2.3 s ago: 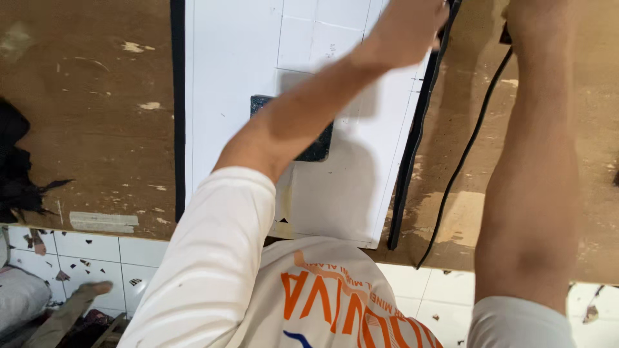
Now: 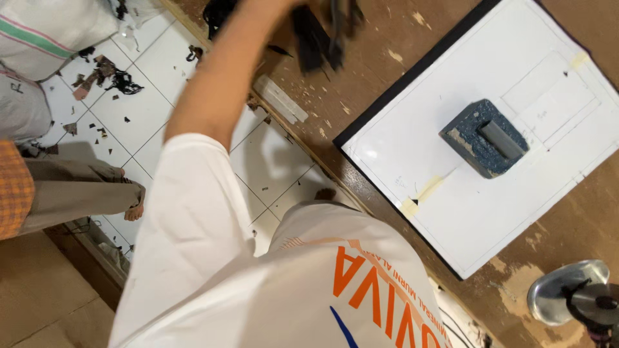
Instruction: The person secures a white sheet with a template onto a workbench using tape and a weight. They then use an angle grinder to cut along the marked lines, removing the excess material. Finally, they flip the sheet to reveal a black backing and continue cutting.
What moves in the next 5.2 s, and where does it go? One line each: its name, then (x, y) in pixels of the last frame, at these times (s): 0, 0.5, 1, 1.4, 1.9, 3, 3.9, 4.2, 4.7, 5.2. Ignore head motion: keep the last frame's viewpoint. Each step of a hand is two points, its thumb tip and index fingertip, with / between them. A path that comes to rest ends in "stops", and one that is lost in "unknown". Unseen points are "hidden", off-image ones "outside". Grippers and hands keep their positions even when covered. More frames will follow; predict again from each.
grey-green electric rotary cutter: (590, 304) (580, 311) outside outside outside (305, 274) (310, 256) (310, 248) (314, 243) (318, 241)
right hand: (595, 326)/(607, 323) outside outside outside outside (255, 280)/(262, 282) (267, 261)/(269, 267) (270, 250)/(276, 257) (276, 243)/(280, 250) (281, 238)/(283, 245)

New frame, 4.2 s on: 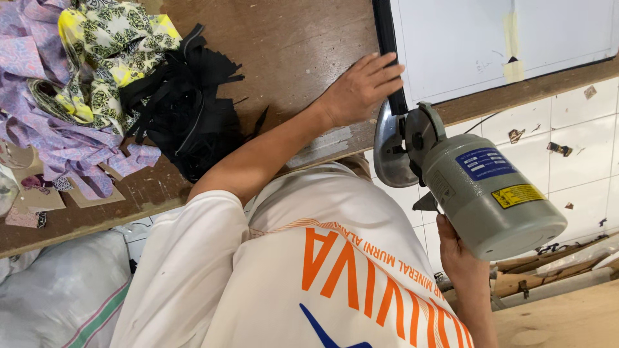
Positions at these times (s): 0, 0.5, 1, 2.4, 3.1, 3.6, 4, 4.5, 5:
grey-green electric rotary cutter: (462, 178) (463, 172) (464, 168) (466, 120) (468, 88) (466, 62) (467, 14) outside outside
left hand: (384, 91)/(400, 82) (396, 90)/(394, 85) (396, 93)/(396, 89) (391, 19)/(402, 9) (385, 9)/outside unknown
right hand: (441, 217)/(446, 214) (441, 209)/(446, 207) (440, 202)/(444, 203) (436, 163)/(438, 174) (435, 135)/(435, 145) (431, 110)/(434, 112) (434, 76)/(439, 74) (430, 49)/(436, 49) (432, 14)/(438, 13)

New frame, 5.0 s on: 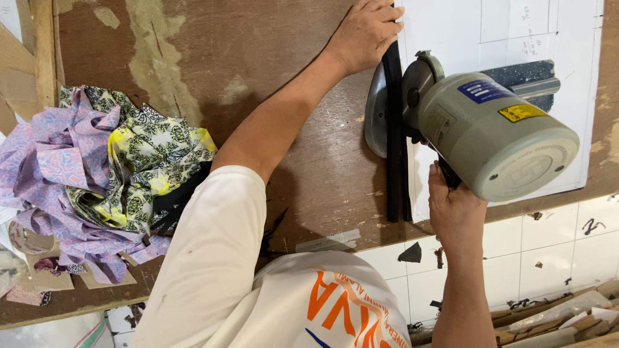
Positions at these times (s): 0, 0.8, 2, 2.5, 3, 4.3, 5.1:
grey-green electric rotary cutter: (466, 124) (466, 85) (476, 11) outside outside outside outside
long black fabric strip: (394, 106) (394, 106) (394, 106) (394, 106) (394, 106) (394, 76) (277, 164)
left hand: (397, 34)/(400, 28) outside outside outside outside (376, 108)/(395, 98) (256, 193)/(263, 180)
right hand: (436, 168)/(440, 164) (434, 136)/(443, 127) (436, 72)/(450, 69) (437, 42)/(456, 33) (437, 25)/(455, 19) outside (410, 49)/(436, 23)

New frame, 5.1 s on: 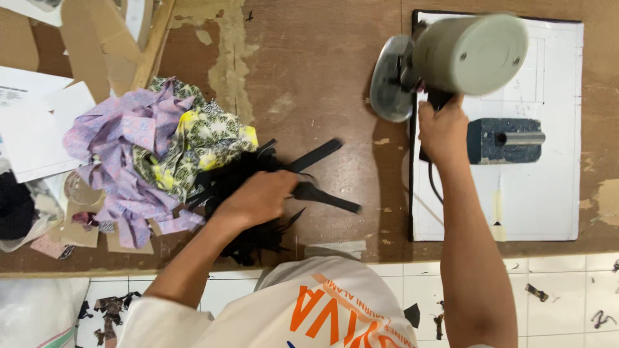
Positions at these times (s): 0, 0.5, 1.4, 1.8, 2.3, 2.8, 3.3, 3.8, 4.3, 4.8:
grey-green electric rotary cutter: (447, 63) (414, 182) (432, 316) outside outside outside outside outside outside (609, 10)
long black fabric strip: (302, 179) (278, 188) (270, 182) stops
left hand: (280, 197)/(289, 188) (282, 220)/(292, 202) (290, 239)/(299, 226) (295, 233)/(299, 219) (287, 228)/(289, 220) (345, 184)/(346, 171) (471, 89)/(462, 71) (475, 72)/(457, 51) (504, 51)/(500, 30) (498, 38)/(500, 34)
right hand: (426, 103)/(446, 88) (391, 223)/(402, 227) outside outside outside outside outside outside outside outside

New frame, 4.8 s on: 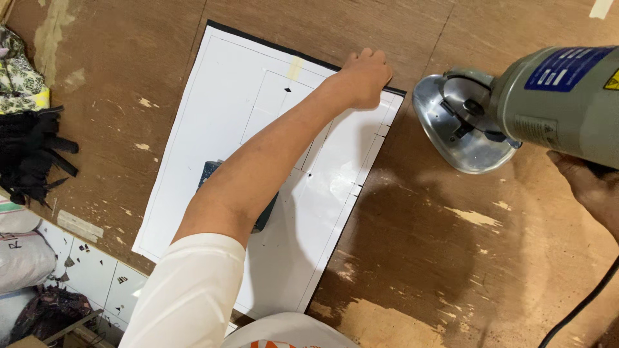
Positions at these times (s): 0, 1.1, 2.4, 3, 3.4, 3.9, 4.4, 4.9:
grey-green electric rotary cutter: (537, 104) (530, 85) (507, 75) (500, 74) (499, 74) (496, 69) (480, 58) (457, 45)
left hand: (364, 90)/(379, 87) (376, 98)/(386, 83) (385, 119)/(399, 96) (388, 120)/(401, 95) (389, 122)/(403, 96) (389, 123)/(402, 97) (388, 119)/(393, 97) (377, 116)/(385, 99)
right hand: (545, 150)/(550, 150) (540, 129)/(544, 124) (532, 122)/(536, 117) (527, 119)/(530, 114) (527, 121)/(531, 115) (526, 118)/(530, 119) (515, 107)/(522, 109) (483, 90)/(490, 86)

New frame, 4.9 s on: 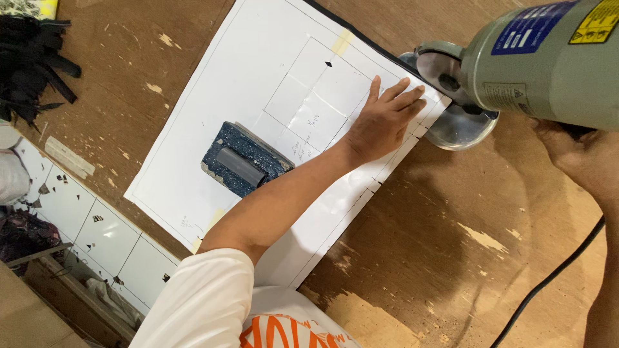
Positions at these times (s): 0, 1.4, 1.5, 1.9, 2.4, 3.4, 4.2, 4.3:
grey-green electric rotary cutter: (517, 66) (503, 44) (500, 40) (503, 32) (493, 18) (487, 4) outside outside
left hand: (408, 118)/(421, 103) (416, 114)/(417, 89) (409, 113)/(415, 90) (387, 89)/(377, 61) (401, 89)/(390, 55) (382, 77)/(383, 47) (355, 56)/(356, 34) (355, 58)/(355, 33)
right hand: (531, 119)/(538, 116) (524, 101)/(535, 88) (519, 97)/(532, 85) (523, 93)/(534, 78) (519, 86)/(535, 71) (509, 68)/(533, 48) (489, 50)/(509, 30) (489, 50)/(511, 31)

